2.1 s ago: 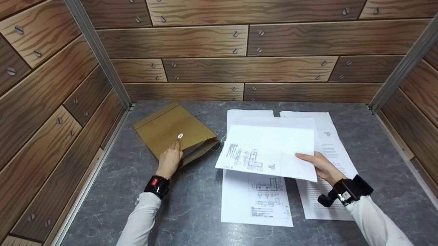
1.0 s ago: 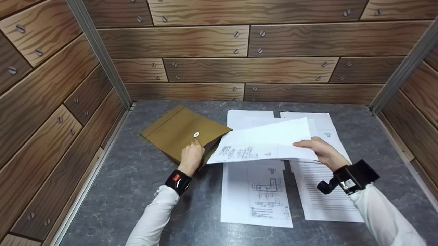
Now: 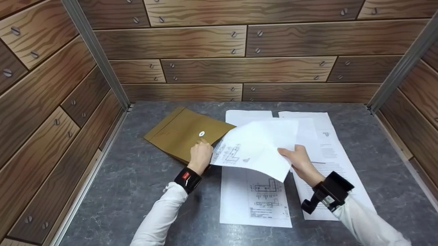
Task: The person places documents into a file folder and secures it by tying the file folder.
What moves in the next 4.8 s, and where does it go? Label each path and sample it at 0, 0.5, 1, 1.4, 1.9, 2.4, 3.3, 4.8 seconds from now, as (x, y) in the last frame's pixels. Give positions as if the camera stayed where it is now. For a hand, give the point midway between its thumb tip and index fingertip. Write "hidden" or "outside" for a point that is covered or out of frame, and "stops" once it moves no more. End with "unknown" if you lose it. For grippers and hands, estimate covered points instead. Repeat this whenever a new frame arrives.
white sheet with technical drawing: (255, 147) (244, 151) (235, 143) (228, 143) (228, 150) (228, 149) (225, 144) (205, 145)
left hand: (210, 144) (210, 143) (214, 143) (215, 142) (213, 141) (212, 140) (213, 142) (196, 146)
right hand: (284, 150) (275, 153) (258, 145) (246, 143) (243, 155) (242, 156) (230, 152) (251, 142)

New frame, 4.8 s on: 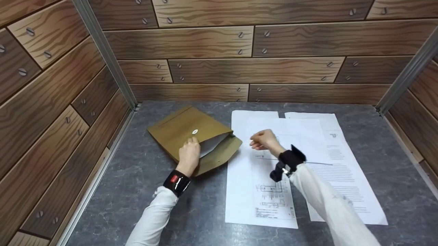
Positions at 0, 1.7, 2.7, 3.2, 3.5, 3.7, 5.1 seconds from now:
white sheet with technical drawing: (287, 139) (287, 139) (280, 146) (276, 143) (270, 143) (267, 142) (266, 145)
left hand: (202, 146) (249, 146) (251, 153) (244, 153) (239, 150) stops

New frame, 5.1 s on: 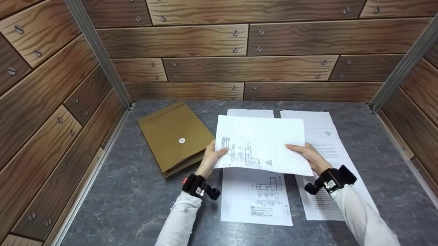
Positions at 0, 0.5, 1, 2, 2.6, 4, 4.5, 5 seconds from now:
brown string-tie file envelope: (179, 137) (179, 137) (179, 137) (179, 137) (179, 135) (187, 135) stops
white sheet with technical drawing: (261, 143) (262, 144) (269, 141) (273, 144) (274, 143) hidden (265, 139) (260, 140)
left hand: (232, 147) (229, 148) (206, 146) (189, 155) (191, 151) (212, 147) (215, 148) (219, 147)
right hand: (291, 147) (291, 149) (298, 150) (302, 151) (302, 151) unknown

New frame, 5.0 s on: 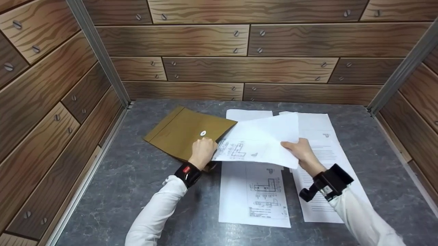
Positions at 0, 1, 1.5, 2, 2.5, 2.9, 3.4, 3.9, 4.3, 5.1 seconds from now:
brown string-tie file envelope: (189, 135) (193, 136) (194, 135) (194, 135) (197, 135) (196, 136) (197, 136) (196, 137) (196, 137) (177, 137)
white sheet with technical drawing: (259, 141) (237, 144) (234, 144) (233, 149) (234, 148) (234, 148) (228, 145) (223, 144) (222, 145) (191, 152)
left hand: (218, 147) (221, 147) (224, 145) (219, 137) (220, 137) (219, 137) (219, 138) (217, 138) (215, 140) (186, 149)
right hand: (289, 145) (261, 142) (253, 144) (253, 153) (242, 153) (251, 155) (238, 154) (233, 151) (232, 153) (265, 154)

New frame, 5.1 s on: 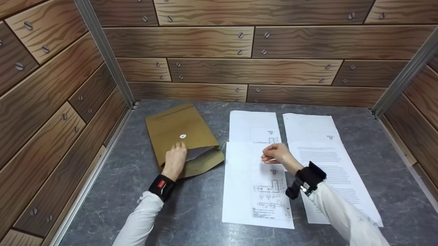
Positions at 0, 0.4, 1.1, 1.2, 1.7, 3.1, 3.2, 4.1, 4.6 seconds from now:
white sheet with technical drawing: (257, 182) (257, 182) (257, 182) (257, 182) (261, 182) (259, 168) (261, 169) (267, 175) (271, 159)
left hand: (190, 149) (187, 153) (231, 169) (235, 172) (236, 169) (242, 166) (244, 167) (249, 168) (233, 155)
right hand: (269, 155) (278, 156) (291, 169) (291, 171) (284, 175) (290, 133) (285, 131) (284, 151) (297, 143)

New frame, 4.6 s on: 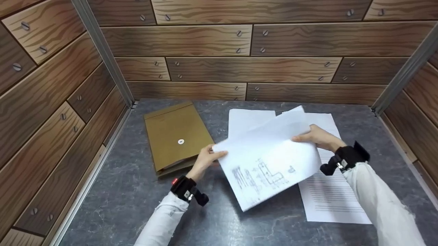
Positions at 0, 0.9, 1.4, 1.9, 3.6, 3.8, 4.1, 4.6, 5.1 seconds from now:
brown string-tie file envelope: (179, 138) (179, 138) (180, 136) (180, 134) (193, 137) stops
white sheet with technical drawing: (268, 157) (270, 143) (275, 145) (276, 146) hidden (273, 150) (265, 148) (261, 149) (255, 153)
left hand: (232, 154) (220, 151) (192, 157) (185, 153) (216, 151) (217, 152) (219, 152) (218, 152) (222, 154)
right hand: (296, 142) (298, 147) (304, 152) (305, 152) unknown

